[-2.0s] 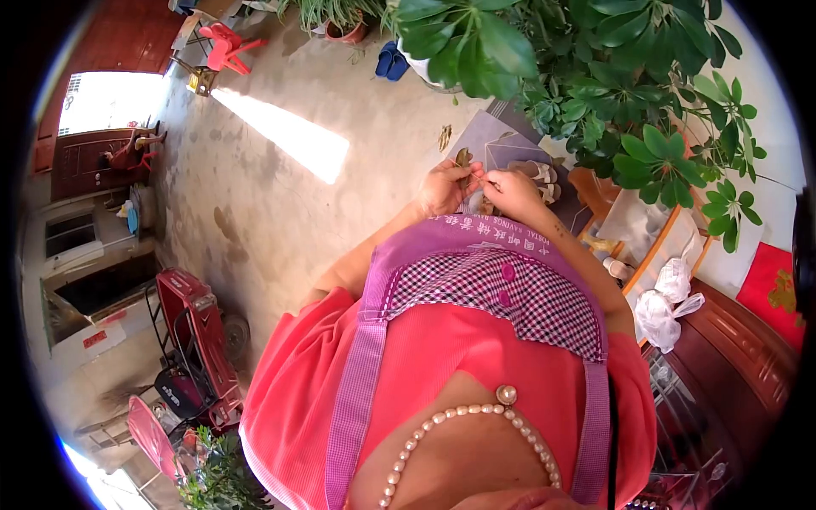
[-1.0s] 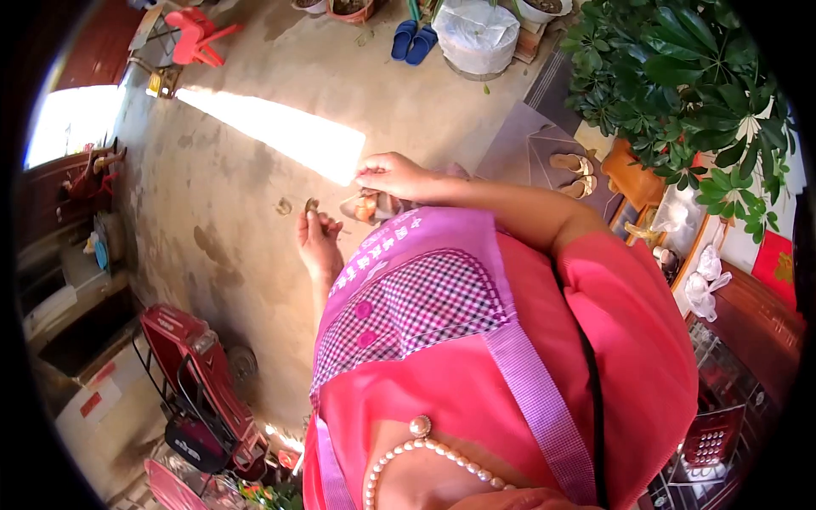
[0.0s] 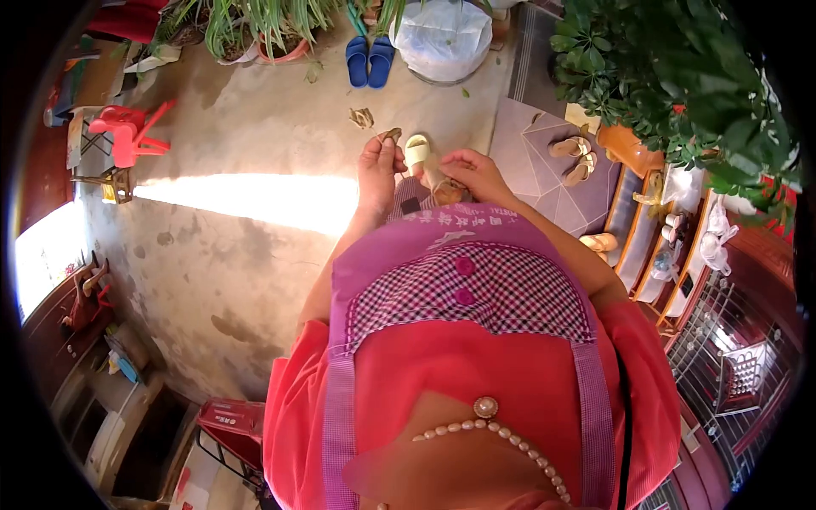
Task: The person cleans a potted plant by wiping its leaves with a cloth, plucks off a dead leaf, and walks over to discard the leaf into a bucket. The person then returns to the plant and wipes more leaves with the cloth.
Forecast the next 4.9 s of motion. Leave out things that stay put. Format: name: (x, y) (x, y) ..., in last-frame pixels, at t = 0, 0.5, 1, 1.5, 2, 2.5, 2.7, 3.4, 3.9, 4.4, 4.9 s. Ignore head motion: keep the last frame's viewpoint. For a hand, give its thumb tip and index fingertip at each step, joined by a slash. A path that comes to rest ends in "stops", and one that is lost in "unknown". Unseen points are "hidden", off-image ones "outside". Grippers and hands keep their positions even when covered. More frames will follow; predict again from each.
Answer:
beige patterned cloth: (444, 187) (495, 144) (535, 149) (551, 137) (565, 138) (496, 149) (431, 128) (186, 139) (125, 183) (86, 246) (74, 270)
withered brown leaves with stem: (383, 131) (432, 93) (486, 148) (496, 151) (501, 154) (473, 129) (410, 115) (169, 159) (123, 240) (88, 259) (72, 280)
left hand: (390, 140)/(399, 135) (436, 100)/(443, 100) (491, 152)/(494, 152) (502, 156)/(504, 156) (507, 160)/(509, 160) (480, 136)/(474, 134) (426, 120)/(418, 121) (160, 164)/(165, 155) (124, 232)/(126, 228) (89, 255)/(88, 250) (72, 279)/(73, 276)
right hand: (444, 169)/(443, 162) (505, 124)/(504, 121) (534, 133)/(542, 133) (564, 117)/(565, 121) (582, 120)/(586, 122) (499, 140)/(495, 136) (426, 118)/(422, 113) (176, 130)/(160, 133) (114, 175)/(117, 186) (78, 247)/(81, 247) (67, 234)/(70, 233)

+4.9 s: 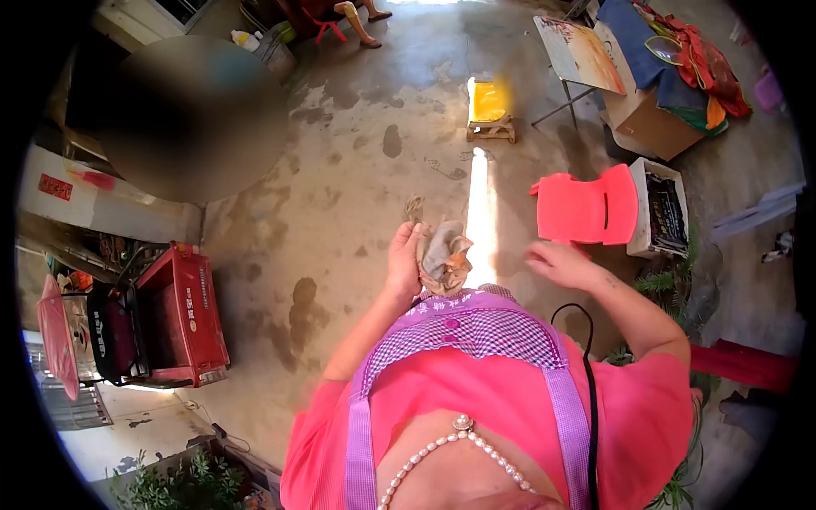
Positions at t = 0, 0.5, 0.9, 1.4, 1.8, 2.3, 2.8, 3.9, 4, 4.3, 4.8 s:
beige patterned cloth: (444, 258) (370, 96) (385, 27) outside outside outside outside outside outside outside outside
withered brown leaves with stem: (413, 214) (352, 73) (378, 12) outside outside outside outside outside outside outside outside
left hand: (418, 226)/(423, 225) (354, 79)/(359, 80) (377, 17)/(381, 17) outside outside outside outside outside outside outside outside
right hand: (534, 264)/(529, 254) (500, 25)/(501, 24) outside outside outside outside outside outside outside outside outside

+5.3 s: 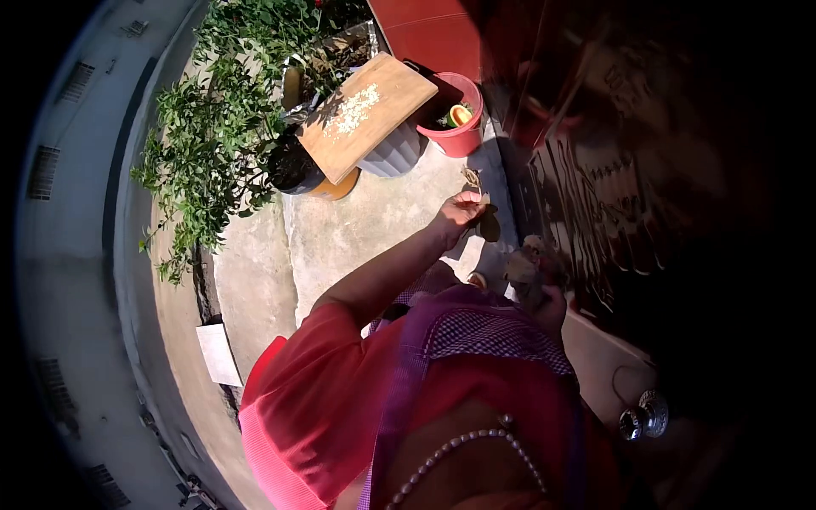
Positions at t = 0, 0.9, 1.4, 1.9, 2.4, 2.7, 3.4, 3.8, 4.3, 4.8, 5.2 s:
beige patterned cloth: (533, 270) (522, 241) (517, 329) (518, 464) (593, 490) (651, 462) (725, 375) (762, 309) (779, 300) hidden hidden
withered brown leaves with stem: (483, 204) (466, 94) hidden hidden hidden hidden hidden hidden hidden hidden hidden
left hand: (481, 207)/(480, 200) (467, 78)/(471, 77) (533, 304)/(540, 315) (541, 463)/(533, 465) (604, 484)/(612, 481) (645, 458)/(660, 447) (734, 366)/(735, 349) (763, 295)/(764, 283) (781, 291)/(775, 289) unknown
right hand: (542, 287)/(534, 271) (527, 254)/(528, 243) (511, 353)/(523, 334) (529, 482)/(539, 476) (592, 506)/(600, 495) (663, 474)/(669, 466) (721, 392)/(727, 374) (761, 332)/(762, 329) (784, 302)/(782, 299) unknown

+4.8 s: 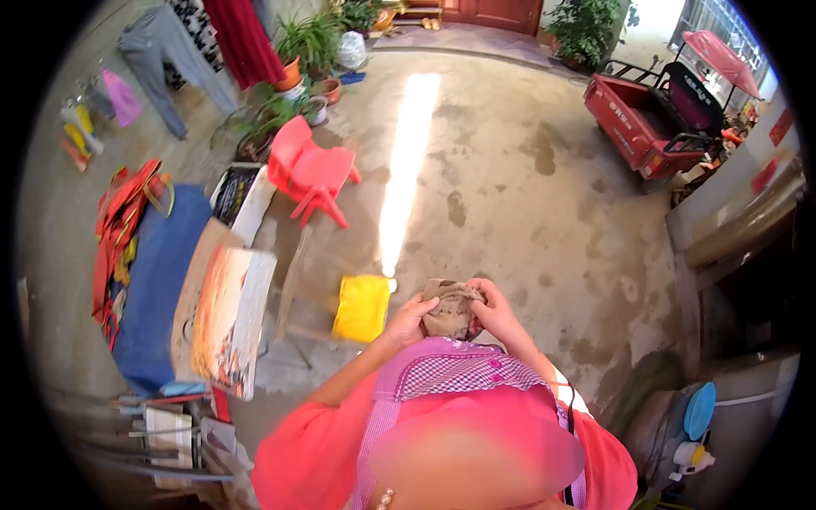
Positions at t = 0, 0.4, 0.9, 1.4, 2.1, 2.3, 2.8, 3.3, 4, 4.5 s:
beige patterned cloth: (451, 310) (514, 159) (511, 58) (520, 18) (542, 15) (542, 13) (561, 11) (590, 24) (614, 27) (602, 22)
left hand: (438, 298)/(448, 293) (511, 131)/(521, 137) (499, 47)/(504, 52) (506, 29)/(508, 33) (536, 8)/(540, 13) (536, 8)/(542, 13) (558, 8)/(561, 12) (586, 22)/(586, 24) (597, 15)/(600, 21) (596, 18)/(600, 19)
right hand: (470, 300)/(466, 290) (526, 160)/(523, 159) (526, 54)/(515, 58) (527, 15)/(521, 16) (548, 15)/(546, 17) (547, 11)/(545, 15) (564, 10)/(564, 12) (592, 20)/(593, 23) (616, 26)/(617, 26) (604, 25)/(601, 21)

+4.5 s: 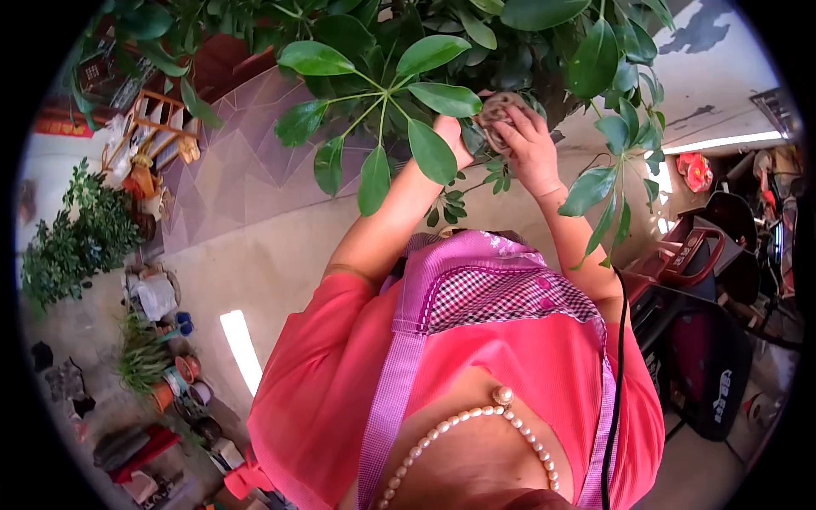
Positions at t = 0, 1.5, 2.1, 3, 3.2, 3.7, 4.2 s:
beige patterned cloth: (502, 121) (538, 160) (617, 74) (598, 99) (599, 99) (590, 116) (508, 73)
left hand: (461, 93)/(490, 89) (444, 109)/(443, 95) (501, 56)/(502, 45) (500, 37)/(509, 39) (505, 38)/(512, 30) (505, 35)/(520, 33) (511, 59)/(529, 35)
right hand: (514, 143)/(497, 121) (539, 155)/(527, 136) (641, 60)/(639, 35) (631, 93)/(629, 67) (627, 95)/(627, 70) (622, 102)/(612, 78) (517, 119)/(497, 83)

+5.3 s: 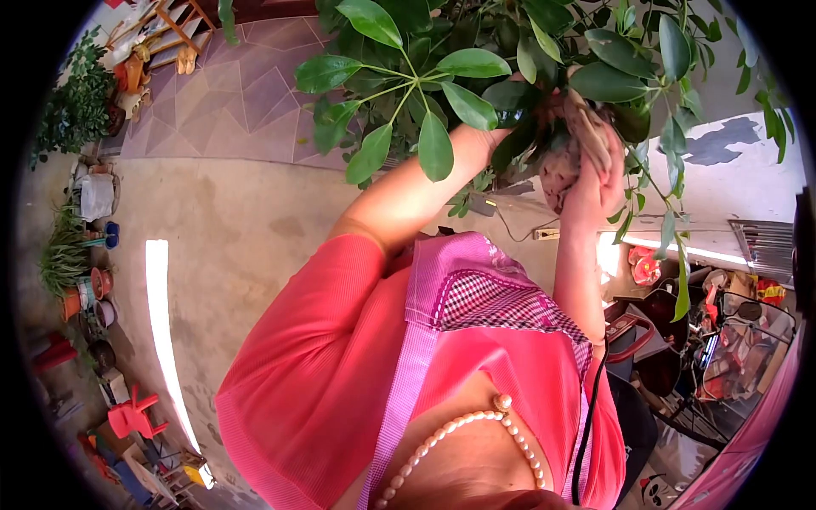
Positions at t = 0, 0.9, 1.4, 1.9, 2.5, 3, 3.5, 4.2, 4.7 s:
beige patterned cloth: (571, 150) (535, 139) (525, 101) (513, 150) (539, 96) (549, 158) (527, 163) (519, 179) (502, 183)
left hand: (525, 71)/(550, 76) (533, 85)/(548, 65) (521, 73)/(548, 78) (531, 114)/(543, 81) (502, 83)/(524, 82) (466, 82)/(496, 77) (493, 84)/(523, 75) (506, 87)/(543, 76) (525, 87)/(561, 84)
right hand: (581, 151)/(596, 123) (551, 159)/(549, 134) (534, 124)/(524, 86) (521, 151)/(498, 134) (548, 139)/(532, 98) (584, 139)/(603, 117) (547, 170)/(538, 147) (525, 197)/(522, 172) (508, 203)/(503, 181)

